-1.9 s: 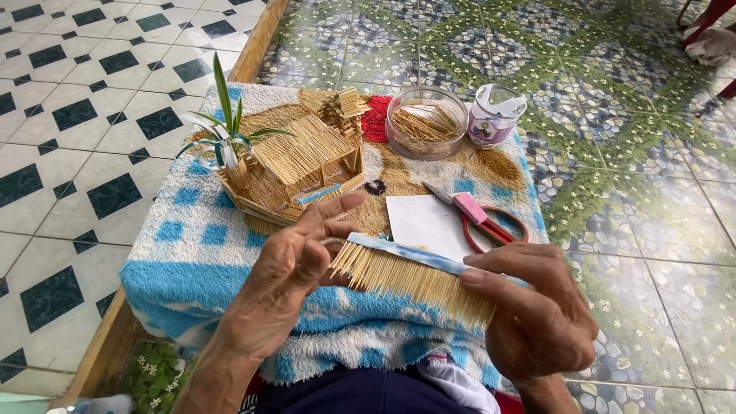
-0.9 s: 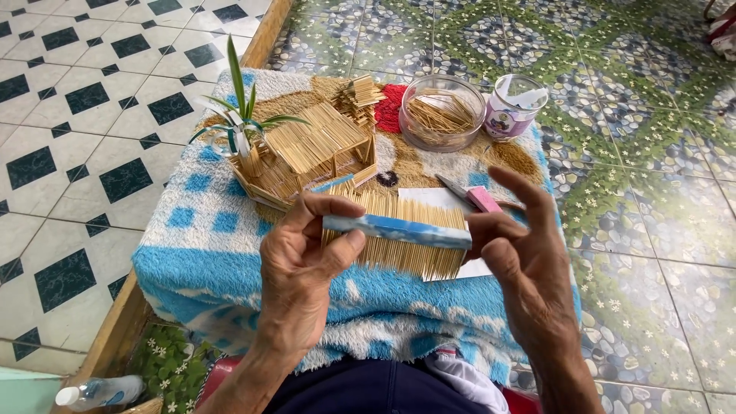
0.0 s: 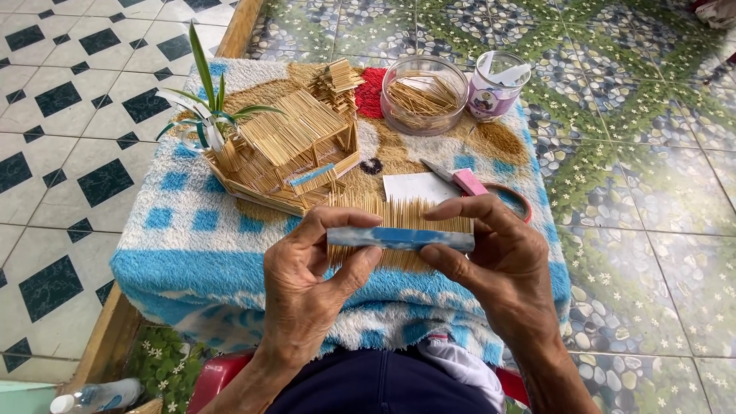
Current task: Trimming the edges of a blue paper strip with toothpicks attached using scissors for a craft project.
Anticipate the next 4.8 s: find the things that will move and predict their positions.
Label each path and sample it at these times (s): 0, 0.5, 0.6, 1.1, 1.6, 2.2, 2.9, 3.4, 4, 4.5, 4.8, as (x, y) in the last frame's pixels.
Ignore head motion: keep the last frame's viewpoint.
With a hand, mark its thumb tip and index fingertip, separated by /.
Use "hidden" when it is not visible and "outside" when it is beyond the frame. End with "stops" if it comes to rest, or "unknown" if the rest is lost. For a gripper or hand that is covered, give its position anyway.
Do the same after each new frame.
blue paper strip with toothpicks attached: (399, 237) (393, 231) (392, 231) (392, 230) (392, 230) (382, 223) (431, 280) (416, 283) (406, 294) (403, 302) (402, 306)
left hand: (381, 250)/(375, 227) (371, 244)/(363, 220) (369, 241)/(361, 217) (371, 240)/(360, 213) (368, 239)/(359, 216) (377, 249)/(374, 231) (426, 291)/(428, 271) (387, 240)/(391, 238) (387, 253)/(393, 252) (387, 261)/(395, 262) (383, 261)/(391, 264)
right hand: (425, 253)/(434, 218) (424, 253)/(429, 216) (420, 253)/(428, 209) (421, 242)/(428, 206) (421, 244)/(430, 207) (425, 253)/(433, 203) (471, 224)/(443, 242) (430, 225)/(427, 239) (425, 237)/(413, 249) (422, 248)/(408, 257) (421, 253)/(416, 252)

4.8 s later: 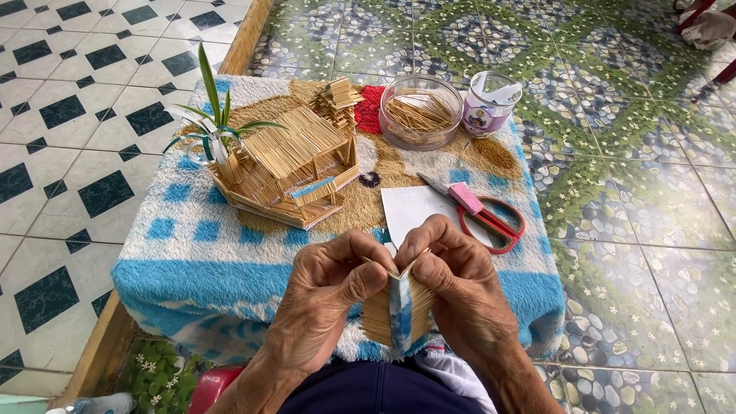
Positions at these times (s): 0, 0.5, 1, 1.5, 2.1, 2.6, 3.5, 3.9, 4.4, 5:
blue paper strip with toothpicks attached: (399, 310) (410, 296) (346, 214) (419, 237) (394, 299) (396, 308) (391, 303) (388, 304) (394, 292) (389, 298)
left hand: (382, 267)/(390, 271) (397, 280)/(393, 271) (288, 219)/(274, 200) (321, 217)/(329, 177) (382, 256)/(381, 247) (386, 263)/(388, 261) (395, 277)/(388, 272) (392, 273)/(386, 272) (407, 290)/(391, 281) (394, 285)/(381, 270)
right hand: (417, 260)/(413, 260) (420, 251)/(415, 252) (394, 283)/(386, 233) (454, 237)/(455, 237) (413, 250)/(407, 252) (415, 256)/(404, 268) (408, 268)/(404, 268) (404, 266)/(402, 263) (415, 274)/(411, 258) (420, 281)/(414, 258)

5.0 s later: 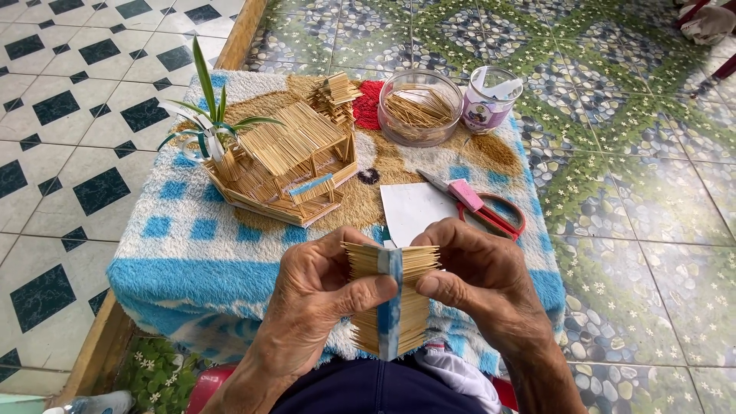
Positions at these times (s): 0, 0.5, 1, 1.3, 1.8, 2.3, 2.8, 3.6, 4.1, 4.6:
blue paper strip with toothpicks attached: (390, 299) (387, 298) (390, 302) (370, 254) (372, 243) (375, 230) (377, 235) (378, 235) (379, 230) (362, 230)
left hand: (395, 286)/(381, 271) (390, 275)/(373, 258) (391, 273)/(392, 256) (349, 242)/(336, 228) (346, 240)/(320, 202) (350, 242)/(337, 214) (362, 246)/(354, 226) (357, 250)/(353, 226) (351, 254)/(291, 159) (352, 255)/(336, 253)
right hand: (422, 282)/(415, 258) (427, 244)/(416, 242) (428, 237)/(424, 249) (404, 289)/(392, 252) (412, 262)/(413, 227) (411, 249)/(415, 225) (412, 255)/(417, 228) (420, 255)/(430, 229) (420, 251)/(422, 226) (421, 269)/(453, 228)

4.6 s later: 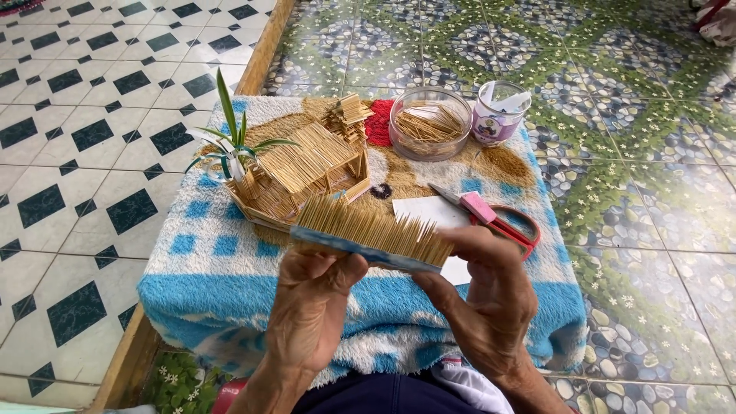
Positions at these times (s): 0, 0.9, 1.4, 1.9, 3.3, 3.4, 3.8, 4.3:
blue paper strip with toothpicks attached: (368, 243) (405, 252) (412, 230) (389, 218) (419, 173) (416, 172) (418, 159) (420, 170)
red-handled scissors: (489, 219) (489, 219) (489, 219) (490, 206) (507, 185) (505, 183) stops
pink eraser: (477, 207) (477, 207) (477, 207) (483, 194) (499, 178) (498, 177) stops
white sheet of paper: (434, 219) (434, 219) (434, 219) (434, 219) (434, 219) (434, 219) (434, 219) (465, 195)
left hand: (359, 266)/(344, 264) (399, 274)/(416, 259) (425, 250)/(421, 239) (398, 231)/(378, 247) (423, 178)/(416, 178) (421, 177)/(412, 178) (422, 157)/(412, 163) (423, 175)/(412, 178)
right hand: (425, 279)/(454, 239) (419, 277)/(412, 214) (437, 253)/(442, 191) (496, 217)/(491, 211) (519, 201)/(530, 192) (517, 198)/(528, 186) (514, 185)/(522, 174) (489, 221)/(498, 217)

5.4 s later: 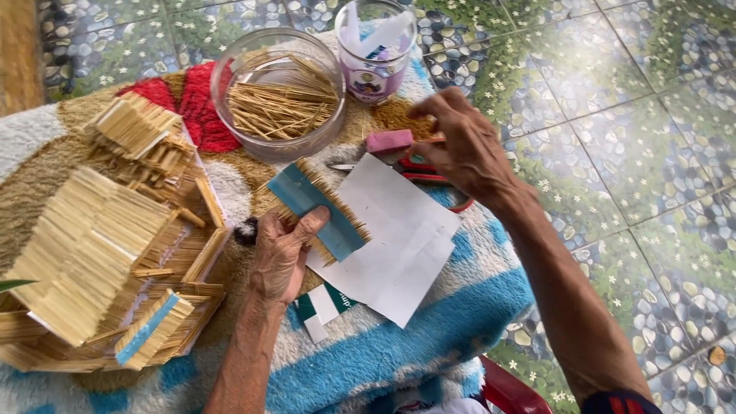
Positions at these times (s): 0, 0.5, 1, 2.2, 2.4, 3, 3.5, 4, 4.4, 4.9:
blue paper strip with toothpicks attached: (316, 212) (316, 208) (310, 214) (294, 206) (282, 209) (292, 204) (289, 205) (288, 204) stops
red-handled scissors: (416, 171) (414, 172) (424, 198) (458, 283) (438, 274) (393, 261) stops
left hand: (331, 214)/(319, 191) (325, 212)/(314, 193) (322, 219)/(289, 244) (319, 221)/(265, 238) (314, 225)/(260, 242) (317, 222)/(272, 235) (318, 221)/(263, 240) (315, 220)/(264, 235) stops
right hand: (410, 147)/(411, 123) (448, 191)/(441, 166) (460, 236)/(446, 196) (447, 329)/(458, 294) (421, 321)/(444, 263) (376, 309)/(401, 253) (385, 305)/(406, 253) (383, 304)/(401, 251) stops

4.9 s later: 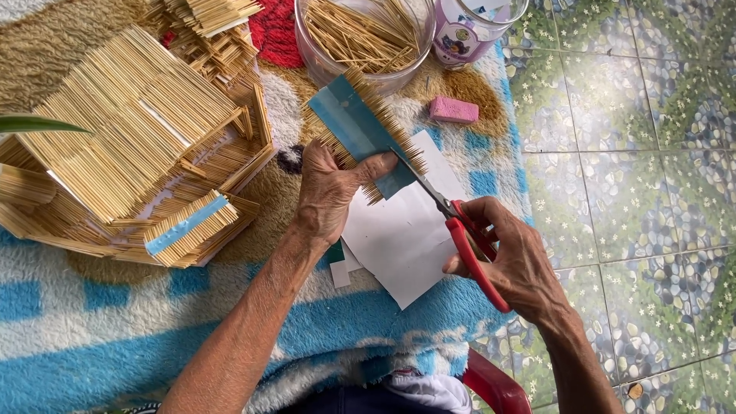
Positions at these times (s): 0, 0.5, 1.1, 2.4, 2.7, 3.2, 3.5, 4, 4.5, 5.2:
blue paper strip with toothpicks attached: (362, 136) (361, 137) (357, 136) (355, 137) (356, 137) (358, 139) (357, 142) (353, 138) (344, 135) (373, 154)
red-handled scissors: (455, 221) (452, 216) (449, 215) (444, 212) (444, 212) (444, 215) (443, 218) (444, 211) (479, 208) (504, 247)
left hand: (389, 160)/(327, 164) (386, 160)/(322, 166) (382, 155)/(322, 163) (381, 157)/(316, 163) (381, 158)/(321, 163) (383, 161)/(323, 165) (381, 162)/(320, 169) (376, 159)/(320, 164) (370, 152)/(316, 160) (387, 175)/(338, 175)
right hand: (445, 266)/(457, 221) (453, 257)/(448, 226) (445, 255)/(451, 222) (436, 239)/(447, 223) (436, 237)/(448, 226) (435, 237)/(449, 231) (433, 238)/(448, 233) (427, 258)/(459, 210) (455, 257)/(494, 196) (404, 191)/(420, 197)

